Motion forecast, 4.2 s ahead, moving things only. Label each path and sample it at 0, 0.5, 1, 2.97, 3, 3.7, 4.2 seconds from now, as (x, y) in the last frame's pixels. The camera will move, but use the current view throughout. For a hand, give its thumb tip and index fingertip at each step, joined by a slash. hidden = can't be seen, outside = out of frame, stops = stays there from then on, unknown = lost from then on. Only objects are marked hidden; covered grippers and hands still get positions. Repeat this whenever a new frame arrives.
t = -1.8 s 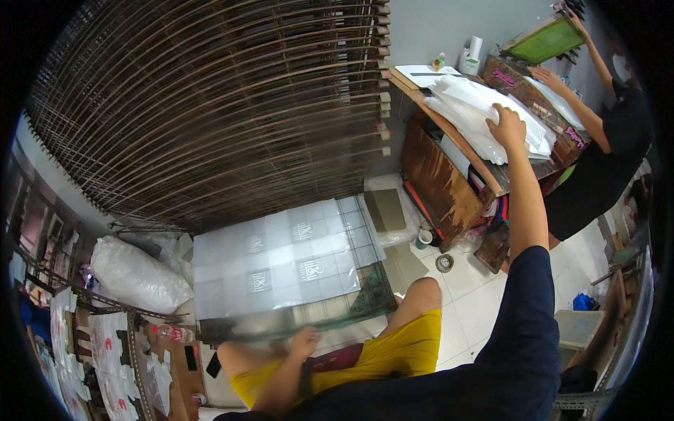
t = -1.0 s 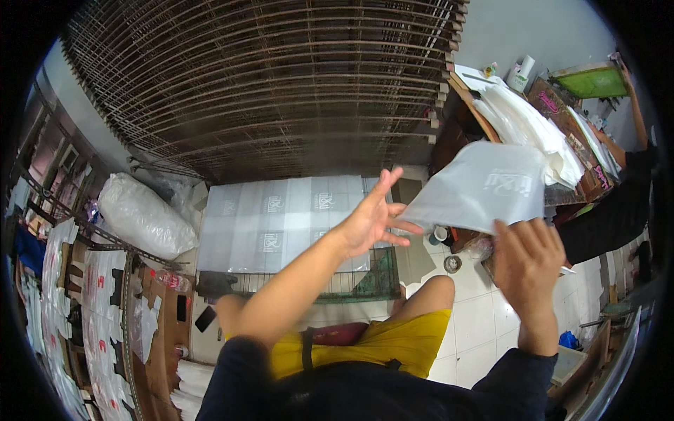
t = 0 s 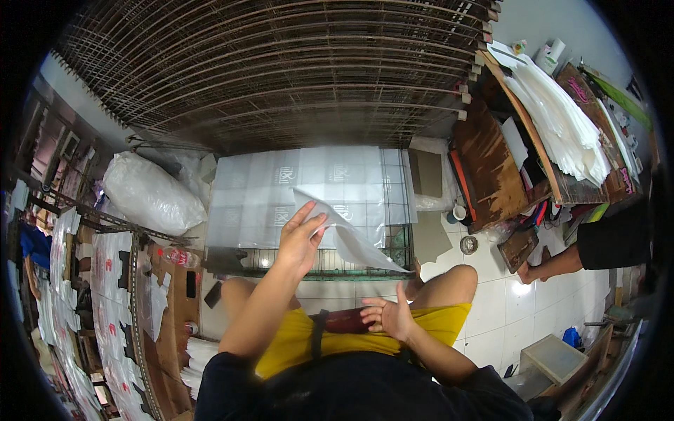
translucent printed plastic bag: (348, 234) (372, 252) (397, 185) (380, 191) (379, 191) (385, 177) (385, 177)
wire drying rack shelf: (311, 124) (311, 124) (311, 124) (311, 124) (311, 124) (311, 124) (329, 117)
left hand: (322, 220)/(314, 205) (332, 228)/(327, 220) (360, 176)/(353, 166) (356, 228)/(352, 220) (355, 228)/(351, 219) (296, 136)/(297, 127) (291, 106)/(294, 113)
right hand: (404, 282)/(369, 302) (414, 237)/(406, 233) (439, 174)/(434, 165) (418, 227)/(417, 221) (418, 226)/(417, 220) (425, 206)/(427, 196) (576, 126)/(580, 116)

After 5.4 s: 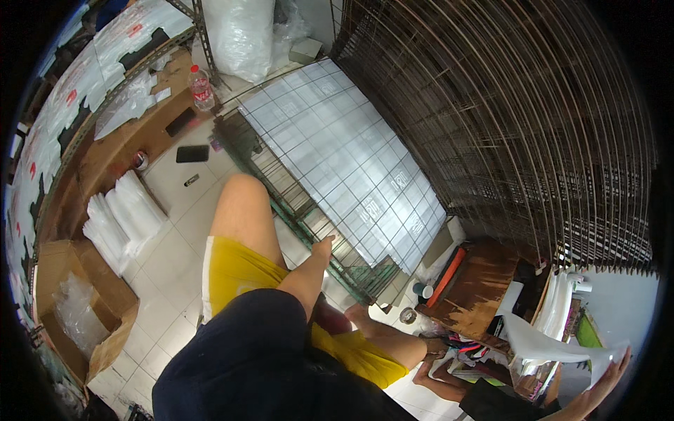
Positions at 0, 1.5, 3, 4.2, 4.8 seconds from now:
translucent printed plastic bag: (553, 347) (279, 82) (323, 96) (328, 88) (328, 88)
left hand: (333, 236)/(329, 244) (373, 251)/(384, 243) (374, 259)/(381, 254) (334, 282)/(346, 254) (368, 307)/(379, 279)

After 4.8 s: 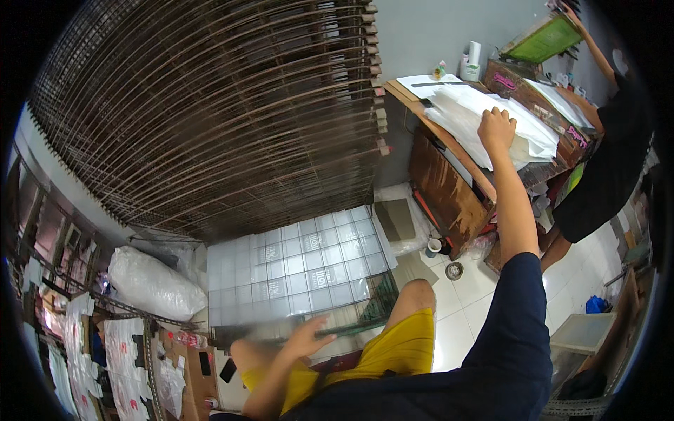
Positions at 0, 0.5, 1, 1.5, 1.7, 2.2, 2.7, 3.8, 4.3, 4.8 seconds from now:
translucent printed plastic bag: (500, 119) (513, 118) (383, 278) (277, 287) (235, 290) (210, 294) (231, 304) stops
left hand: (334, 338)/(325, 317) (385, 252)/(392, 249) (415, 205)/(437, 218) (258, 278)/(258, 278) (207, 292)/(207, 291) (194, 320)/(189, 320) (214, 328)/(210, 326) (255, 365)/(252, 366) (254, 363)/(250, 364) (220, 344)/(215, 342)
right hand: (485, 122)/(487, 115) (545, 106)/(545, 97) (567, 228)/(565, 204) (334, 251)/(332, 249) (272, 261)/(270, 255) (258, 302)/(255, 297) (273, 309)/(272, 305) (274, 305)/(271, 302) (289, 304)/(287, 301) (389, 235)/(387, 228)

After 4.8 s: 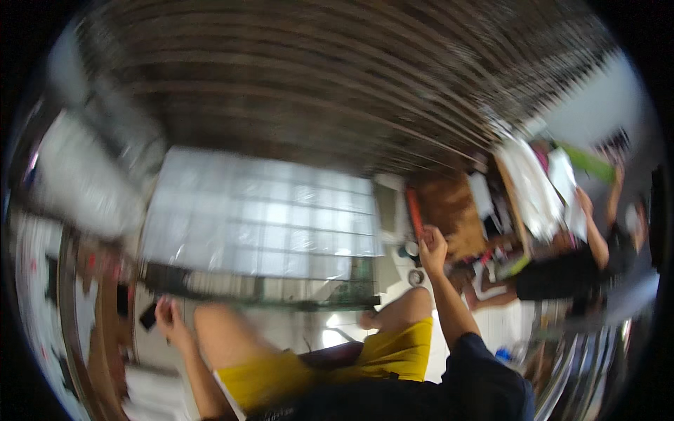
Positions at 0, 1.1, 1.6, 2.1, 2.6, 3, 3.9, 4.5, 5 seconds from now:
translucent printed plastic bag: hidden (545, 192) (586, 211) (487, 268) (365, 267) (270, 233) (239, 195) (242, 195) (243, 188)
left hand: (173, 306)/(164, 300) (289, 308)/(282, 298) (419, 316)/(410, 301) (346, 264)/(398, 265) (292, 255)/(290, 254) (208, 219)/(209, 219) (207, 223)/(196, 225) (212, 231)/(203, 230) (213, 233)/(203, 230)
right hand: (422, 237)/(424, 230) (571, 198)/(571, 198) (628, 209)/(627, 194) (585, 258)/(573, 253) (447, 271)/(449, 259) (346, 218)/(340, 208) (292, 211)/(290, 201) stops

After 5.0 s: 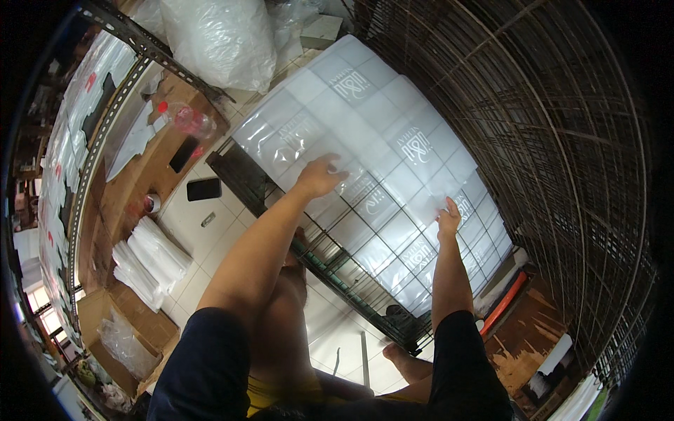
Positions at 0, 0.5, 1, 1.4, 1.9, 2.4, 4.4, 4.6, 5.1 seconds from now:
translucent printed plastic bag: hidden hidden hidden hidden outside hidden (375, 213) (363, 206) (361, 209)
left hand: (346, 175)/(336, 158) (354, 181)/(345, 160) (395, 288)/(399, 254) (368, 382)/(381, 357) (362, 379)/(370, 354) (393, 401)/(408, 374) (288, 177)/(289, 170) (292, 186)/(290, 175) (291, 183)/(288, 175)
right hand: (438, 210)/(446, 197) (430, 264)/(443, 257) (516, 384)/(525, 383) outside (565, 419)/(573, 420) unknown

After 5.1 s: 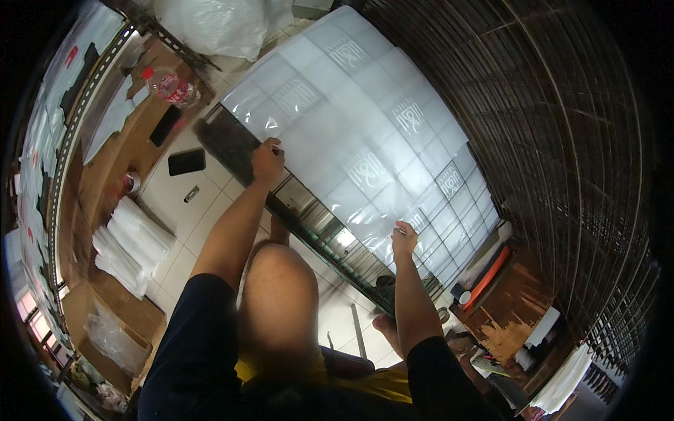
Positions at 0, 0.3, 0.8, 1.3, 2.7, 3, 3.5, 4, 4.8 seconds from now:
translucent printed plastic bag: hidden hidden hidden hidden hidden outside outside (472, 277) (451, 191)
left hand: (282, 151)/(278, 142) (278, 150)/(275, 142) (273, 158)/(267, 145) (240, 196)/(234, 187) (404, 365)/(416, 341) (491, 405)/(471, 401) (444, 340)/(444, 334) (424, 184)/(423, 180) (399, 172)/(403, 164)
right hand: (395, 230)/(397, 221) (395, 228)/(396, 221) (393, 236)/(396, 230) (482, 318)/(486, 315) unknown

